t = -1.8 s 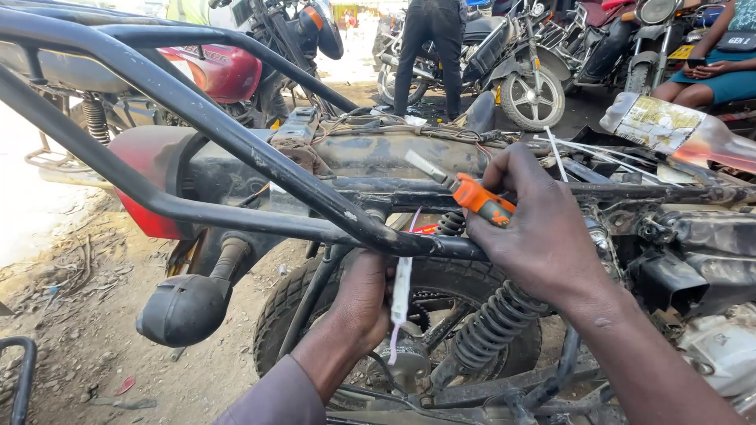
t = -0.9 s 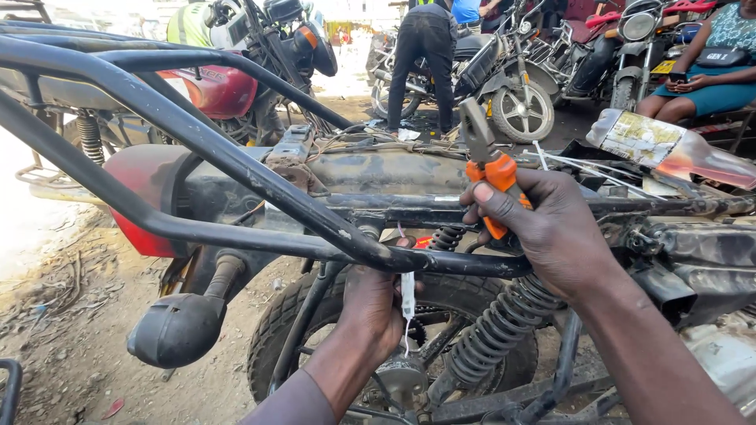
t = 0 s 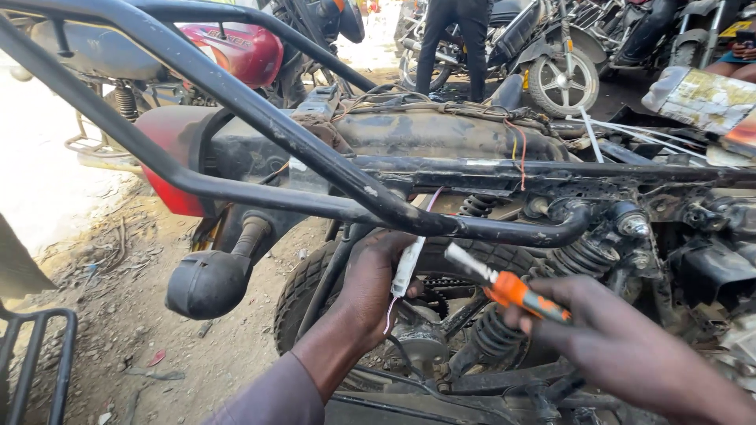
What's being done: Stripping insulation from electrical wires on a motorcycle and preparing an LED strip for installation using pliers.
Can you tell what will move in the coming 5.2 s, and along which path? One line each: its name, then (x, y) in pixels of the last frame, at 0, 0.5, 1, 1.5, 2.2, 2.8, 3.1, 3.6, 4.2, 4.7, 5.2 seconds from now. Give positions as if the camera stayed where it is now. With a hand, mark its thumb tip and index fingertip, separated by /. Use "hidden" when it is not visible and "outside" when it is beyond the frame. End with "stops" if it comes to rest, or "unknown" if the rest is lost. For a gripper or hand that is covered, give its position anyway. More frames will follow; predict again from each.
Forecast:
orange-handled pliers: (503, 284) (457, 250) (455, 250) (453, 245) (456, 242) (460, 243) (463, 245) (460, 246) (467, 249) (458, 252) (458, 269)
white LED strip module with wire: (406, 267) (407, 266) (410, 268) (410, 268) (409, 264) (412, 265) (414, 265) (421, 272) (428, 276) (422, 265) (416, 252)
left hand: (417, 236)/(418, 241) (417, 236)/(421, 241) (418, 238)/(411, 253) (423, 238)/(413, 247) (424, 236)/(415, 245) (427, 233)/(418, 242) (424, 238)/(419, 246) (438, 237)/(430, 250) (442, 244)/(438, 250) (422, 240)/(424, 243) (424, 237)/(428, 244)
right hand: (514, 318)/(497, 324) (462, 282)/(442, 243) (469, 278)/(450, 236) (448, 262)/(427, 236) (451, 259)/(432, 236) (453, 257)/(437, 244) (451, 257)/(436, 235) (457, 266)/(438, 243) (453, 270)/(438, 253) (451, 262)/(434, 246) (456, 269)/(441, 284)

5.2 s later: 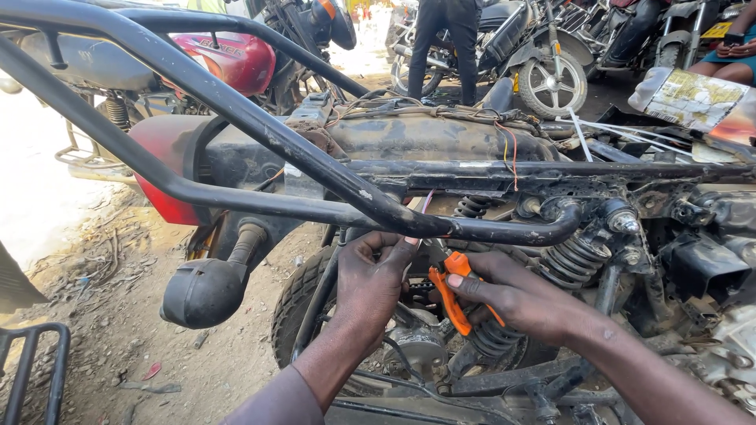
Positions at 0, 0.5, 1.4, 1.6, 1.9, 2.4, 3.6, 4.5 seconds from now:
orange-handled pliers: (450, 270) (451, 274) (455, 272) (464, 272) (464, 263) (461, 251) (456, 248) (460, 245)
white LED strip module with wire: (409, 255) (411, 247) (405, 246) (406, 244) (408, 255) (412, 240) (414, 240) hidden
left hand: (416, 239)/(420, 247) (430, 241)/(413, 250) (434, 247)/(428, 259) (434, 236)/(434, 247) (416, 237)/(430, 259) (422, 236)/(438, 250) (423, 243)/(443, 250) (432, 240)/(446, 251)
right hand: (448, 270)/(435, 286) (449, 298)/(452, 243) (431, 298)/(424, 294) (443, 289)/(445, 300) (451, 280)/(443, 274) (441, 270)/(445, 279) (421, 264)/(436, 284) (425, 258)/(446, 285)

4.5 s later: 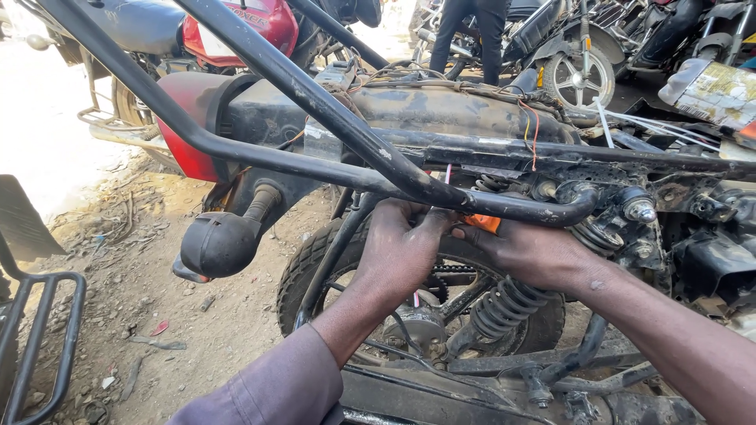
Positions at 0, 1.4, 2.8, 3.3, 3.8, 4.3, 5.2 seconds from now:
white LED strip module with wire: hidden (423, 237) (424, 237) (431, 225) (445, 244) (431, 236) (431, 215)
left hand: (451, 211)/(464, 224) (437, 220)/(448, 219) (441, 205)/(453, 218) (450, 212)/(458, 235) (445, 205)/(467, 225) (448, 205)/(466, 218) (441, 211)/(448, 212)
right hand: (442, 230)/(459, 260) (447, 237)/(449, 229) (445, 226)/(445, 234) (449, 227)/(441, 227) (452, 229)/(436, 222) (462, 235)/(468, 257) (448, 230)/(432, 203)

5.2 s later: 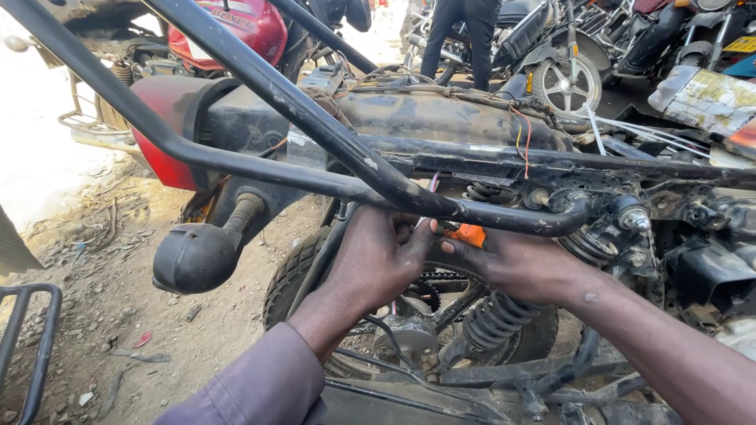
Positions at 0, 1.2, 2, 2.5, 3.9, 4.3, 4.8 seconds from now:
white LED strip module with wire: (421, 227) (412, 244) (409, 245) (418, 235) (426, 258) (422, 257) (430, 267)
left hand: (431, 223)/(438, 223) (429, 210)/(442, 222) (430, 218)/(437, 229) (427, 235)/(412, 229) (433, 224)/(424, 233) (435, 221)/(441, 243) (451, 231)/(455, 248)
right hand: (439, 242)/(422, 214) (432, 249)/(443, 258) (449, 240)/(452, 239) (446, 240)/(446, 230) (456, 258)/(434, 212) (445, 248)/(440, 232) (446, 254)/(460, 273)

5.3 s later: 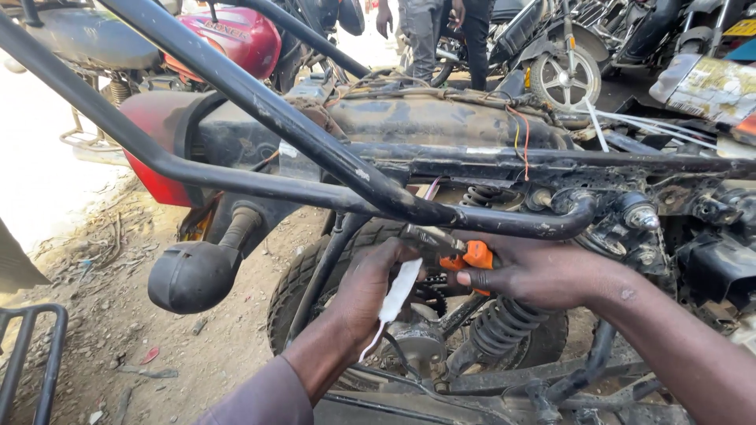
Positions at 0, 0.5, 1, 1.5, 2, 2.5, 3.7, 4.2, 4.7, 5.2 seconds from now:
orange-handled pliers: (464, 253) (480, 282) (533, 165) (466, 120) (476, 123) (475, 124) (478, 120) stops
white LED strip module with wire: (399, 290) (401, 277) (413, 279) (407, 267) (438, 271) (456, 264) (459, 267) (458, 266) (466, 276) (461, 264)
left hand: (419, 254)/(423, 269) (425, 236)/(411, 238) (432, 200)/(406, 221) (411, 194)/(432, 186) (434, 218)/(418, 242) (426, 193)/(426, 202) (437, 199)/(435, 204) (427, 177)/(405, 171) (435, 184)/(438, 192) (433, 191)/(430, 191)
right hand: (455, 275)/(447, 248) (477, 292)/(479, 296) (502, 227)/(504, 228) (461, 140)/(471, 147) (453, 156)/(478, 152) (456, 155)/(475, 155) (455, 153)/(481, 151) (457, 154)/(480, 151) (457, 154)/(474, 153) (457, 152)/(487, 150)

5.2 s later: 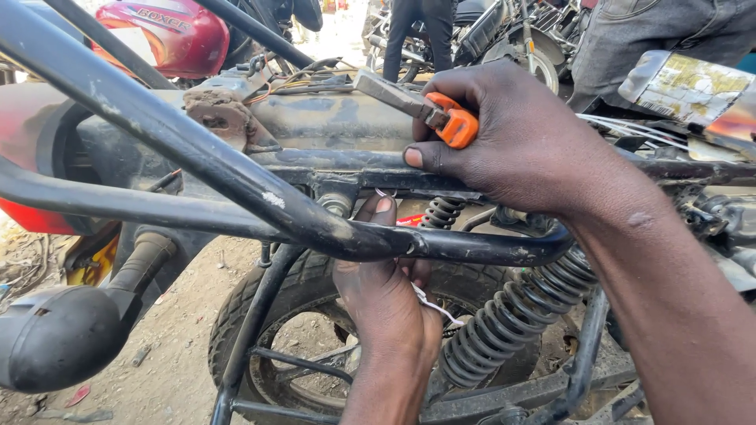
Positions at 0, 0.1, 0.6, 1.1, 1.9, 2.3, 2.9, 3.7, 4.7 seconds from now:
orange-handled pliers: (433, 114) (433, 115) (434, 115) (440, 111) (435, 113) (430, 124) (428, 125) (426, 127) (411, 139)
white LED strip module with wire: (419, 294) (421, 294) (387, 279) (399, 276) (405, 273) (397, 275) (426, 321) (393, 335) hidden
left hand: (383, 206)/(382, 205) (387, 201)/(384, 199) (377, 193)/(356, 191) (390, 186)/(360, 186) (379, 196)/(347, 186) (388, 190)/(367, 211) (378, 227)/(371, 196) (378, 254)/(375, 193) unknown
right hand: (410, 158)/(446, 155) (412, 158)/(441, 155) (413, 158)/(454, 150) (437, 146)/(428, 154) (440, 144)/(426, 154) (421, 146)/(437, 152) (421, 145)/(462, 153) (417, 147)/(429, 152) (396, 144)/(390, 136)

